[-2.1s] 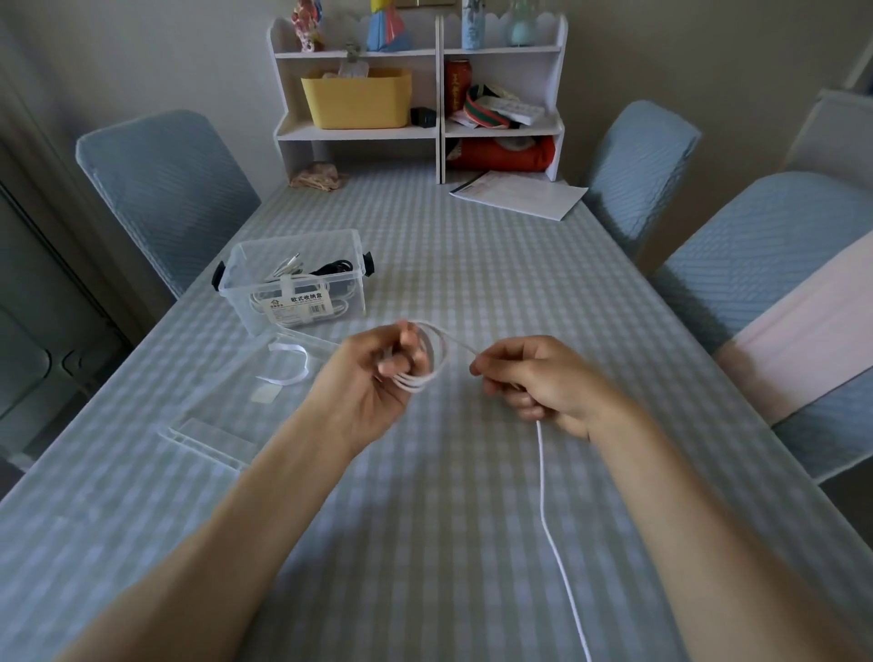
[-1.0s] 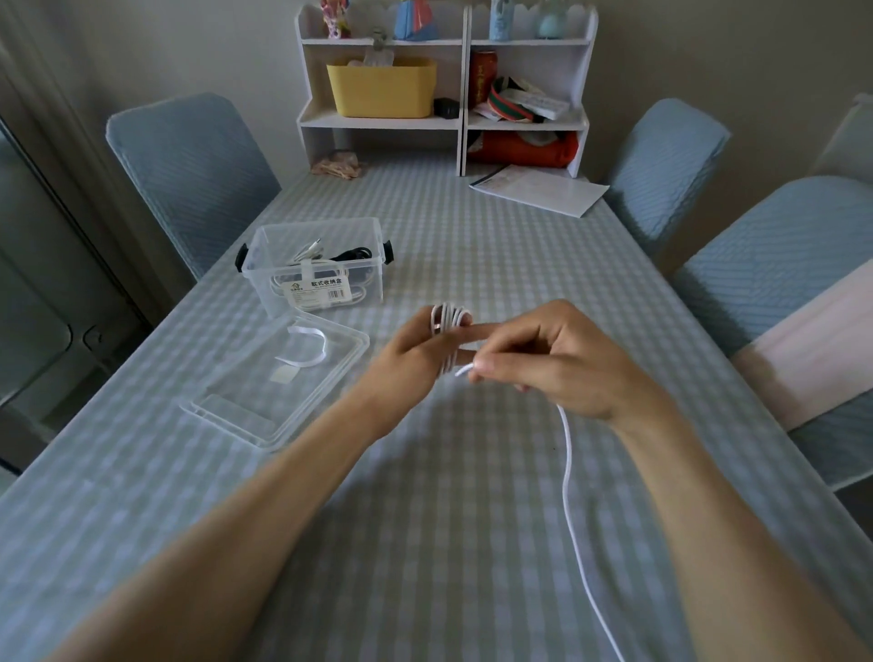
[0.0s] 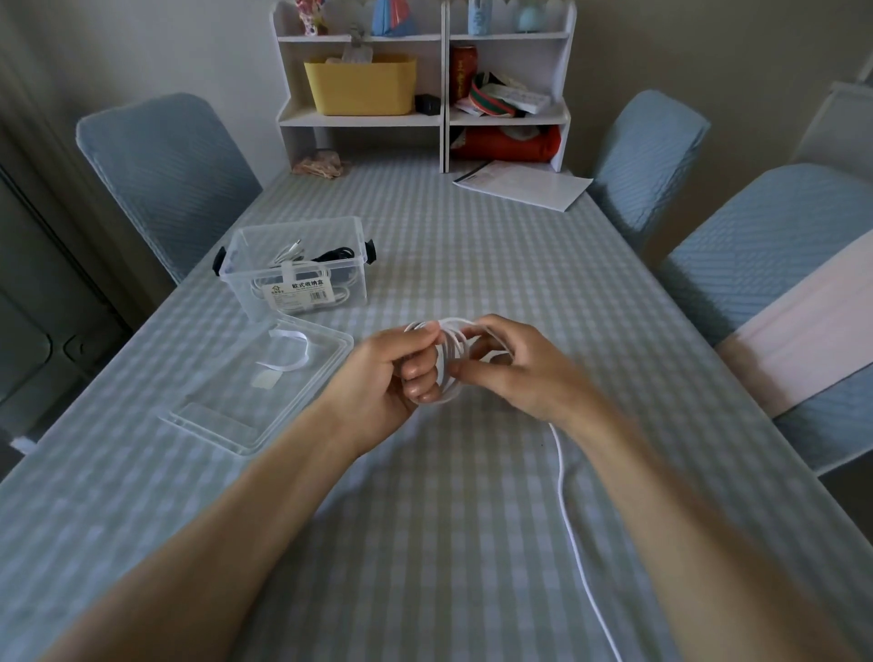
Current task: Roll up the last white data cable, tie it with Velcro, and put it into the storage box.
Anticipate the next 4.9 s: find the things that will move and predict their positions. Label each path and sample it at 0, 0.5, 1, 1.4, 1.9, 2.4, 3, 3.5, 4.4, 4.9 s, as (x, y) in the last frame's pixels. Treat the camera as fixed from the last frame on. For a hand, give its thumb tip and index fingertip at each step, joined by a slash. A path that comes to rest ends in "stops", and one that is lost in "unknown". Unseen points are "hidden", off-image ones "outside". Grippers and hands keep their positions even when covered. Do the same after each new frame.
white data cable: (447, 355) (465, 359) (449, 394) (450, 403) (357, 332) (363, 326) (381, 320) (408, 334) (420, 349) (522, 415)
left hand: (438, 332)/(436, 348) (472, 370)/(477, 384) (457, 354)/(455, 406) (464, 354)/(434, 391) (329, 298)/(342, 285) (353, 284)/(376, 299) (386, 327)/(404, 344) (415, 342)/(426, 367) (414, 328)/(429, 343) (522, 362)/(543, 393)
right hand: (448, 368)/(450, 345) (476, 358)/(476, 366) (469, 375)/(436, 380) (446, 365)/(444, 382) (463, 339)/(459, 361) (439, 368)/(462, 395) (474, 340)/(493, 290) (430, 317)/(446, 258) (519, 274)/(526, 356) (684, 308)/(656, 423)

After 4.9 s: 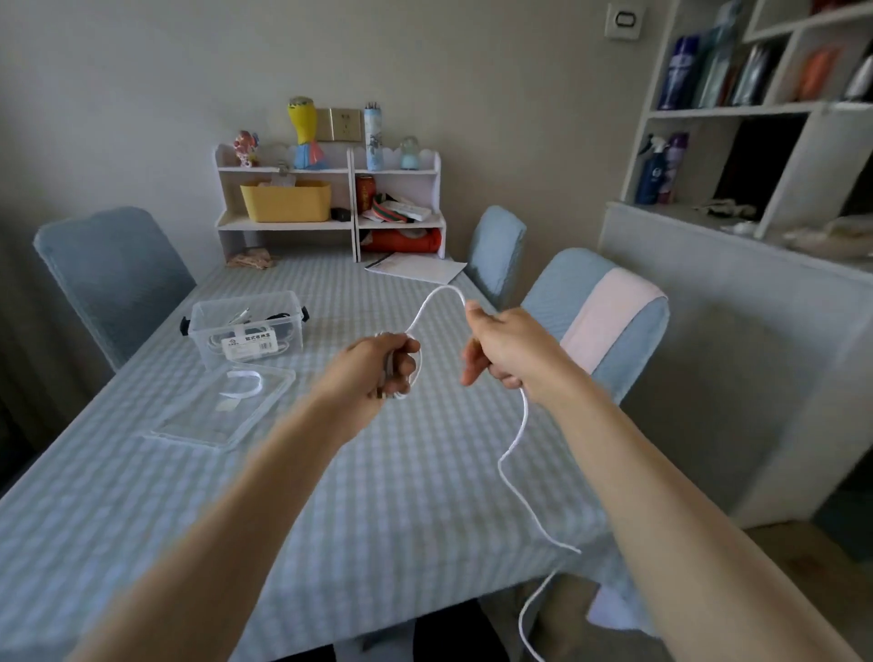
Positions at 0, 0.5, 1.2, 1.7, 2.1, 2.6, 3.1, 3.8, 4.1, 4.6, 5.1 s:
white data cable: (406, 363) (424, 385) (371, 365) (344, 342) (352, 339) (382, 355) (355, 350) (389, 371) (383, 377) (393, 373) (385, 381)
left hand: (406, 340)/(416, 350) (418, 357)/(433, 367) (366, 338)/(365, 334) (340, 319)/(351, 323) (368, 346)/(373, 358) (383, 346)/(373, 361) (350, 323)/(355, 316) (392, 366)/(389, 369) (371, 359)/(371, 357) (370, 365)/(372, 367) (370, 379)/(373, 383)
right hand: (468, 300)/(466, 354) (499, 330)/(499, 344) (417, 343)/(412, 354) (380, 378)/(385, 386) (387, 383)/(390, 387) (406, 349)/(409, 359) (385, 377)/(381, 380) (392, 372)/(393, 373) (390, 373)/(394, 382) (401, 365)/(414, 376) (390, 374)/(398, 378)

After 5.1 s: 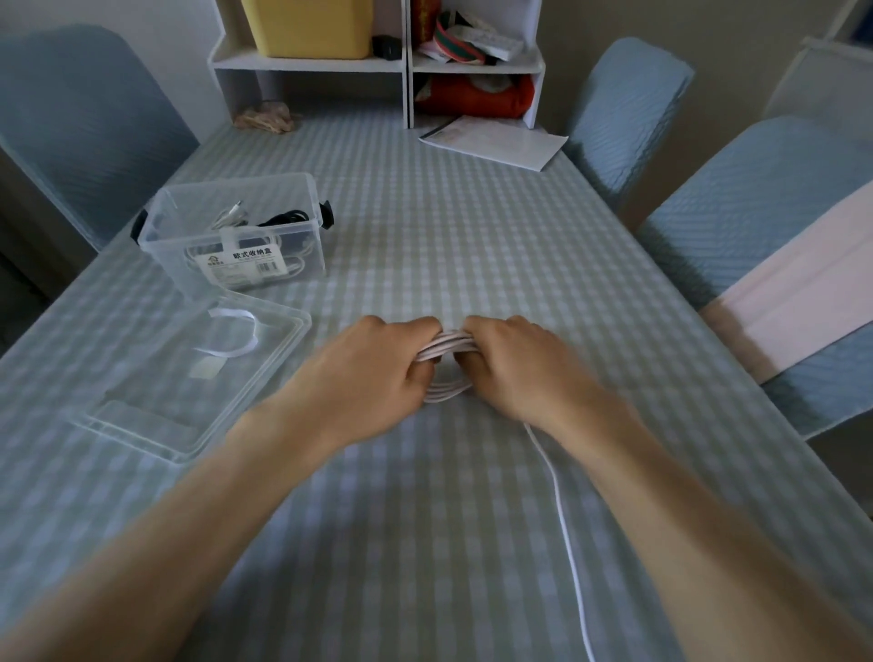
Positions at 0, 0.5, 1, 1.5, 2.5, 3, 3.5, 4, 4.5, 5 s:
white data cable: (446, 358) (426, 378) (384, 326) (349, 299) (437, 334) (406, 328) (442, 361) (438, 366) (436, 362) (441, 356)
left hand: (421, 355)/(426, 363) (464, 328)/(430, 365) (365, 282)/(356, 301) (341, 252)/(368, 266) (457, 346)/(450, 391) (404, 291)/(427, 308) (452, 348)/(430, 371) (440, 347)/(438, 345) (404, 336)/(384, 357) (417, 350)/(422, 360)
right hand: (455, 344)/(469, 352) (446, 335)/(449, 354) (441, 357)/(445, 365) (442, 361)/(427, 362) (485, 297)/(497, 302) (463, 319)/(457, 337) (446, 366)/(426, 341) (447, 359)/(447, 364) (434, 348)/(462, 371) (443, 349)/(479, 372)

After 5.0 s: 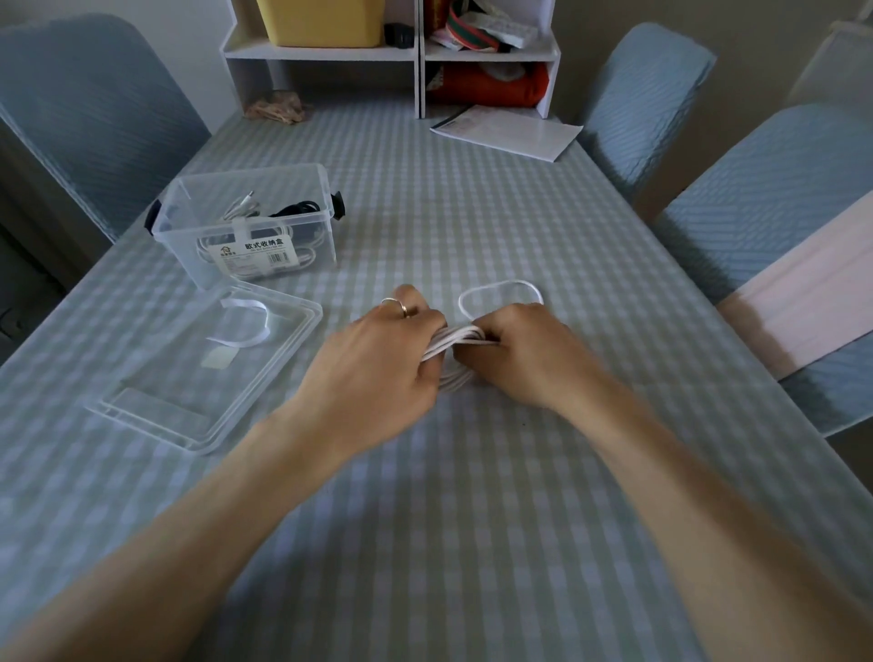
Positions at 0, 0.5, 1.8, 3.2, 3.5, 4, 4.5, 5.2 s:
white data cable: (453, 349) (453, 337) (319, 288) (426, 334) (433, 344) (435, 339) (450, 355) (435, 362)
left hand: (428, 343)/(433, 353) (437, 288)/(423, 330) (317, 253)/(350, 286) (419, 289)/(427, 331) (428, 296)/(425, 342) (428, 294)/(406, 344) (451, 309)/(418, 368) (440, 296)/(400, 342)
right hand: (455, 342)/(491, 366) (442, 331)/(502, 373) (459, 311)/(444, 289) (498, 280)/(502, 314) (481, 296)/(485, 327) (438, 335)/(458, 369) (447, 344)/(470, 371) (425, 342)/(459, 374)

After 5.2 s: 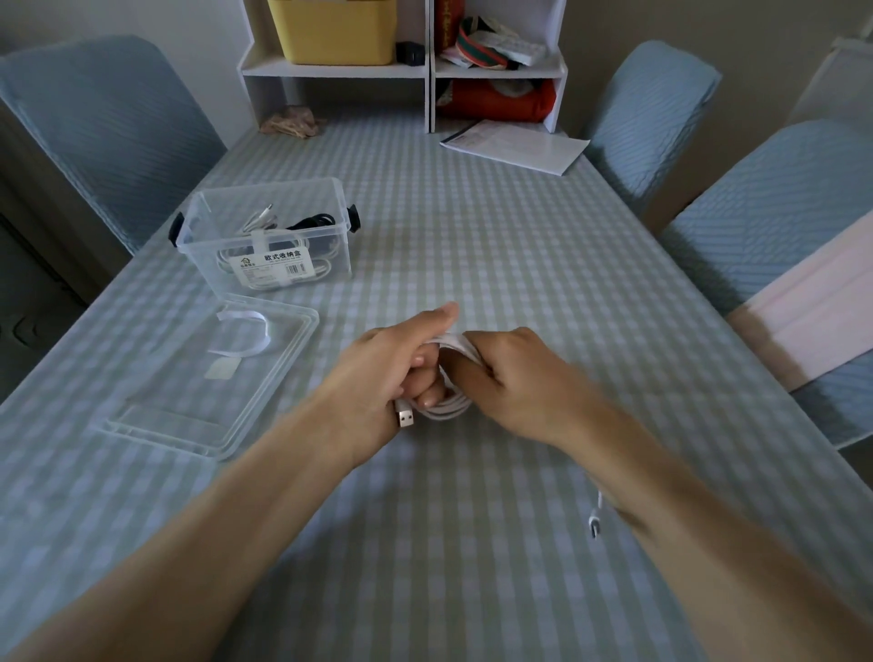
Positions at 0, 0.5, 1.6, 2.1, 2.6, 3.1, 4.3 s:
white data cable: (450, 371) (356, 311) (439, 361) (440, 365) (451, 372) (460, 390) (438, 382)
left hand: (456, 307)/(418, 352) (323, 272)/(341, 268) (453, 322)/(449, 374) (444, 328)/(437, 364) (483, 357)/(462, 374) (436, 362)/(438, 358) (407, 344)/(397, 368)
right hand: (441, 351)/(474, 383) (455, 350)/(434, 331) (472, 325)/(474, 323) (446, 351)/(437, 355) (460, 348)/(475, 377) (455, 362)/(487, 396) (447, 339)/(434, 345)

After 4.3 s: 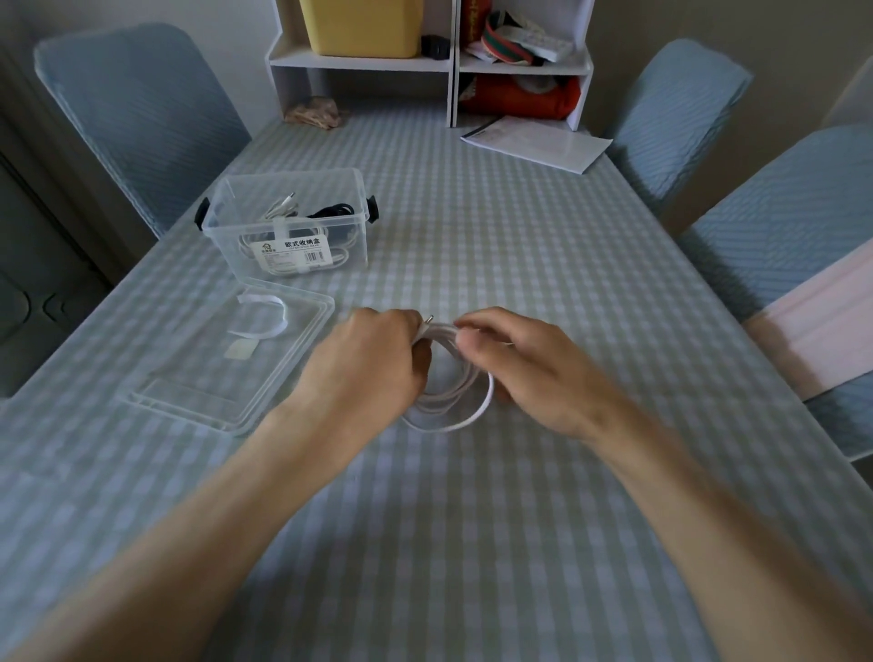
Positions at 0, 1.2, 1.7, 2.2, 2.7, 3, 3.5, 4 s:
white data cable: (447, 373) (462, 385) (463, 388) (515, 325) (461, 377) (453, 390) (479, 356) (473, 358)
left hand: (419, 334)/(409, 357) (467, 314)/(457, 341) (459, 302)/(447, 344) (434, 416)/(416, 412) (425, 295)/(446, 293) (446, 304)/(433, 314) (452, 330)/(452, 313) (457, 344)/(437, 375)
right hand: (459, 330)/(446, 336) (469, 350)/(492, 389) (468, 350)/(492, 389) (533, 306)/(545, 347) (471, 348)/(494, 380) (463, 355)/(484, 388) (499, 326)/(524, 363) (486, 329)/(518, 368)

